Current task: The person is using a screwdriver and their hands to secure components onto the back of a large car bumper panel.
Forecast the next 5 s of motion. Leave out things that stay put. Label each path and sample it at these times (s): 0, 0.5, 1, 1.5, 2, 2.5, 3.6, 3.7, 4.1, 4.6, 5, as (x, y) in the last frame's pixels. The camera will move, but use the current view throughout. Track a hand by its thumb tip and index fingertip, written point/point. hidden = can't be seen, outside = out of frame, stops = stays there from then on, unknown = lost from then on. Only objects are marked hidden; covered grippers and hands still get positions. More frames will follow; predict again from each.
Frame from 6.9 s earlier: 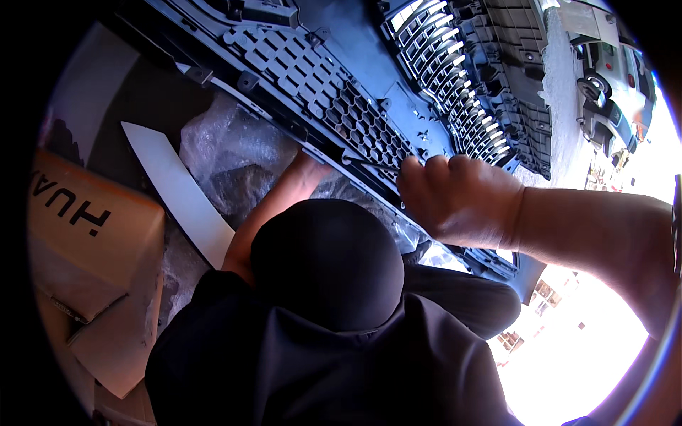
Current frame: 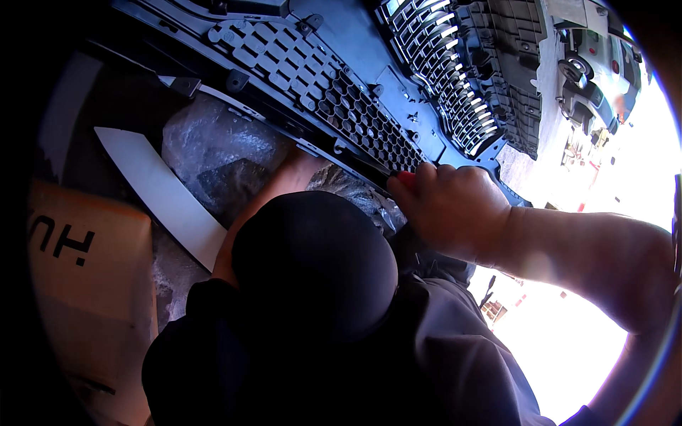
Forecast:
right hand: (418, 206)/(413, 184) (410, 183)/(404, 176) (414, 198)/(417, 181) (423, 202)/(411, 179) (420, 208)/(412, 188) (413, 182)/(410, 172) (415, 198)/(405, 185) (413, 180)/(400, 173) (411, 181)/(406, 159) (423, 203)/(424, 189) (419, 204)/(424, 192)

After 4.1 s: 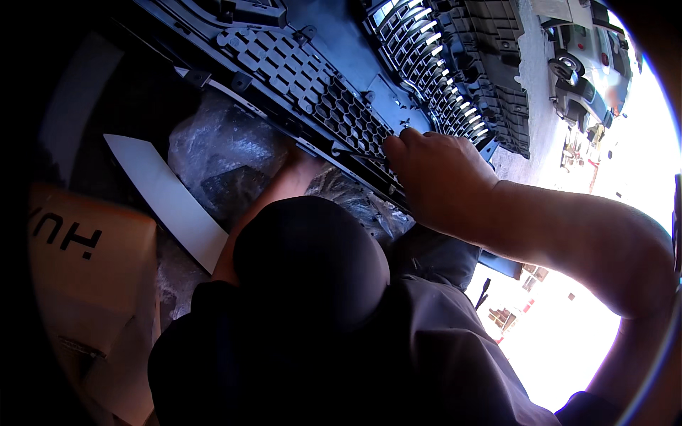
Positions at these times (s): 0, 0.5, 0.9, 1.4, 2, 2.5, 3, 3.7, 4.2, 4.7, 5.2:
red-handled screwdriver: (382, 159) (383, 170) (385, 166) (386, 154) (458, 120) (474, 128) (434, 128) (417, 138) (419, 138) stops
small silver screw: hidden hidden hidden hidden hidden hidden hidden (383, 93) (381, 81) (364, 94) (426, 117)
left hand: (318, 101)/(349, 91) (321, 107)/(350, 97) (325, 108)/(353, 101) (325, 104)/(352, 96) (282, 118)/(296, 116) (308, 140)/(292, 157) (315, 146)/(303, 174) (382, 96)/(385, 87) (383, 87)/(380, 83) (366, 97)/(363, 93) (424, 122)/(427, 117)
right hand: (405, 173)/(399, 153) (417, 195)/(417, 181) (414, 195)/(418, 183) (407, 155)/(398, 156) (475, 139)/(469, 124) (474, 148)/(479, 134) (435, 144)/(433, 139) (421, 148)/(417, 147) (423, 147)/(419, 147) (422, 149)/(419, 149) (429, 148)/(424, 146)

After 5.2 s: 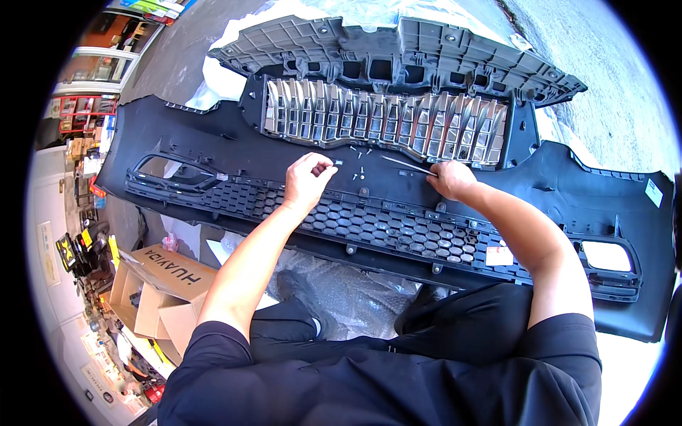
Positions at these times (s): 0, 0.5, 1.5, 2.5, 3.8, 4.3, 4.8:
red-handled screwdriver: (421, 170) (402, 167) (377, 168) (293, 184) (299, 171) (275, 174) hidden
left hand: (334, 170)/(330, 165) (336, 169)/(330, 158) (332, 177)/(332, 169) (302, 185)/(301, 180) (305, 170)/(307, 166) stops
right hand: (429, 178)/(435, 177) (412, 170)/(423, 178) (388, 165)/(404, 169) (320, 182)/(322, 183) (309, 157)/(315, 156) (276, 158)/(280, 151) (258, 186)/(263, 172)

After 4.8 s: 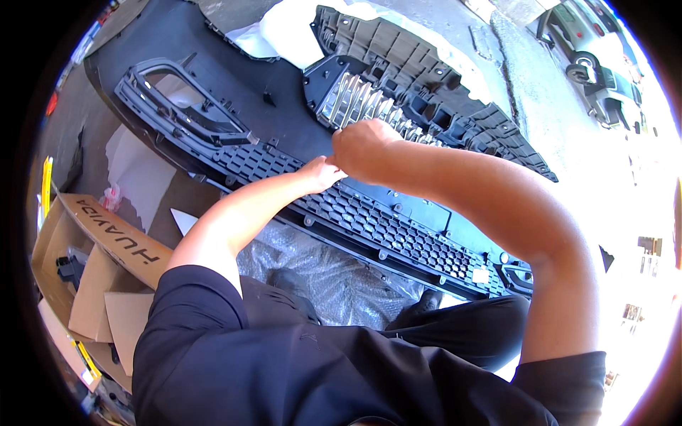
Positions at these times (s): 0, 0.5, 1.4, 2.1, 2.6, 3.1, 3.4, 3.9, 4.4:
left hand: (348, 169)/(346, 166) (349, 165)/(347, 158) (345, 167)/(343, 152) (335, 171)/(337, 165) (339, 192)/(333, 175) stops
right hand: (351, 167)/(356, 156) (346, 162)/(345, 150) (318, 158)/(334, 151) (361, 158)/(356, 153) (377, 161)/(366, 159) (369, 169)/(366, 164) (372, 168)/(378, 172) (374, 171)/(380, 175) (368, 171)/(376, 172)

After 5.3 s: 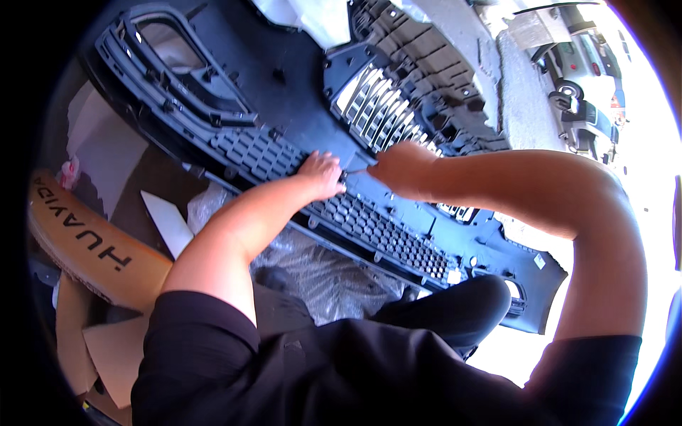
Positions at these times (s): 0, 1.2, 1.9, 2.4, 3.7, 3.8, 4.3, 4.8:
red-handled screwdriver: (364, 170) (371, 171) (362, 170) (369, 169) (384, 183) (380, 174) (479, 198) (461, 233)
left hand: (342, 189)/(335, 175) (343, 189)/(333, 173) (341, 189)/(332, 176) (342, 188)/(332, 176) (337, 188)/(329, 171) (330, 188)/(324, 169) (318, 163)/(309, 160) (315, 163)/(311, 160)
right hand: (392, 179)/(383, 174) (385, 173)/(390, 175) (387, 180)/(386, 176) (386, 174)/(383, 174) (402, 198)/(400, 194) (399, 176)/(394, 172) (495, 211)/(492, 200) (472, 243)/(469, 238)

